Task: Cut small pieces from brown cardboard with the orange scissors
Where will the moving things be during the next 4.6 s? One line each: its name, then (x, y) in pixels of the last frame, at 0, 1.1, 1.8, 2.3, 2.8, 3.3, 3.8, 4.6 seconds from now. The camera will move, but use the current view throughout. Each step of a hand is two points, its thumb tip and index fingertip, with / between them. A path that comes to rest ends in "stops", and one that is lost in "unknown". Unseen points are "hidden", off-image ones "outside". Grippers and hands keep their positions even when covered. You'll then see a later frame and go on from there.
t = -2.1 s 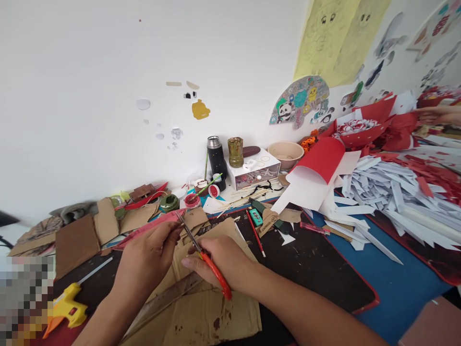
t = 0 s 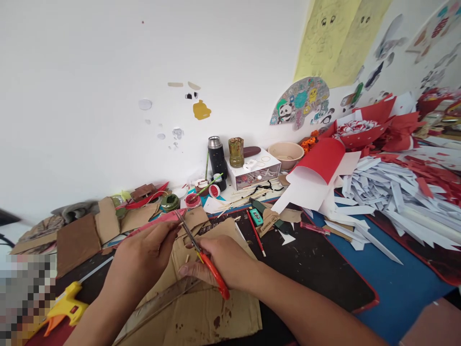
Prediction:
right hand: (177, 277)/(198, 265) (180, 275)/(196, 264) (191, 261)/(194, 264) (192, 254)/(195, 251) (190, 258)/(196, 256) (180, 269)/(194, 258) (173, 280)/(193, 264) (194, 256)/(199, 264)

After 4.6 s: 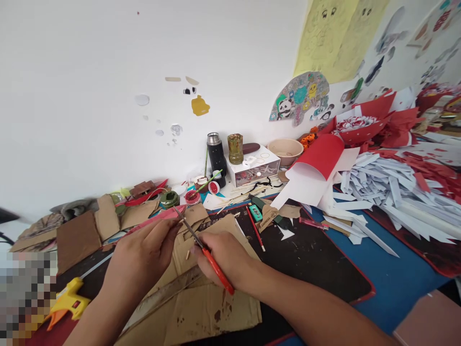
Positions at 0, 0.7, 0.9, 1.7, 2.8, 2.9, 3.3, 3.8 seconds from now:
small thin wooden stick: (181, 219) (180, 219) (179, 220) (178, 222) (182, 224) (182, 224) (184, 226) (187, 227)
left hand: (177, 225)/(178, 225) (174, 227)/(181, 226) (173, 228)/(178, 227) (174, 229)/(178, 230) (181, 231)/(180, 232) (181, 231)/(180, 232) (181, 232)/(184, 232) (183, 233)/(187, 233)
right hand: (194, 252)/(199, 260) (178, 272)/(186, 253) (176, 278)/(181, 252) (172, 289)/(174, 250) (175, 269)/(180, 248) (176, 268)/(181, 250) (181, 261)/(199, 262) (196, 260)/(203, 263)

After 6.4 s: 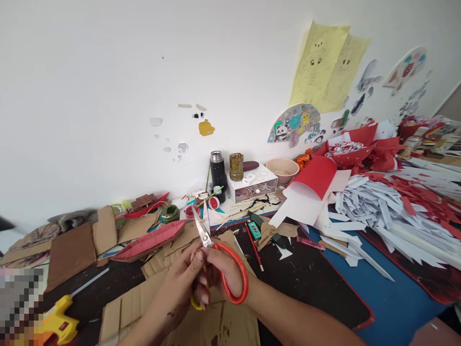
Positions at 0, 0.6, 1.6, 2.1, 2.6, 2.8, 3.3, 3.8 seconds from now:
orange and yellow handled scissors: (210, 249) (211, 253) (209, 254) (209, 256) (215, 243) (211, 250) (202, 262) (202, 264)
left hand: (206, 253)/(214, 254) (214, 252)/(213, 249) (215, 254)/(210, 250) (215, 255)/(210, 252) (203, 244)/(199, 232) (188, 235)/(184, 230) (183, 240)/(182, 245) (182, 240)/(184, 246)
right hand: (197, 250)/(194, 266) (194, 258)/(188, 260) (193, 260)/(189, 264) (192, 255)/(185, 263) (195, 245)/(196, 245) (193, 254)/(194, 252) (187, 272)/(189, 264) (185, 277)/(185, 265)

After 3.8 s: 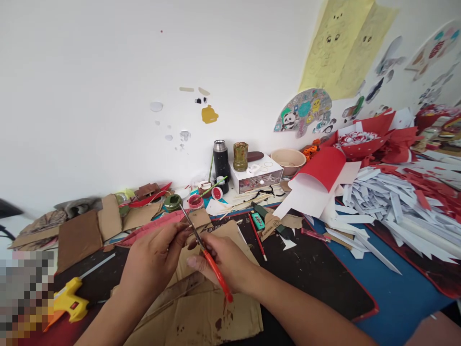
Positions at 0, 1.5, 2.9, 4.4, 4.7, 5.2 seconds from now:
left hand: (185, 229)/(187, 235) (190, 231)/(190, 237) (187, 228)/(187, 232) (191, 227)/(189, 237) (189, 226)/(185, 241) (191, 227)/(185, 244)
right hand: (189, 264)/(188, 253) (196, 257)/(193, 258) (195, 256)/(193, 255) (192, 256)/(194, 257) (190, 262)/(192, 258) (195, 258)/(194, 261)

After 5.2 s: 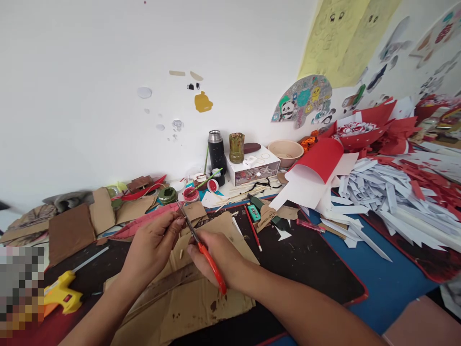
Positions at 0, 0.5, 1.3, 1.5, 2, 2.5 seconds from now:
orange and yellow handled scissors: (201, 247) (201, 246) (198, 246) (197, 246) (197, 247) (203, 236)
left hand: (183, 220)/(177, 237) (187, 217)/(181, 233) (182, 215)/(184, 232) (182, 215)/(183, 233) (178, 220)/(178, 221) (181, 218)/(184, 219)

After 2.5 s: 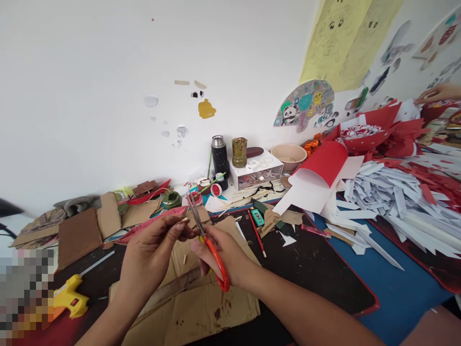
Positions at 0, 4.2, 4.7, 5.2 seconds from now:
orange and yellow handled scissors: (207, 240) (199, 254) (199, 257) (201, 248)
right hand: (182, 246)/(185, 242) (173, 267)/(177, 257) (174, 267)/(177, 258) (175, 263)/(180, 256)

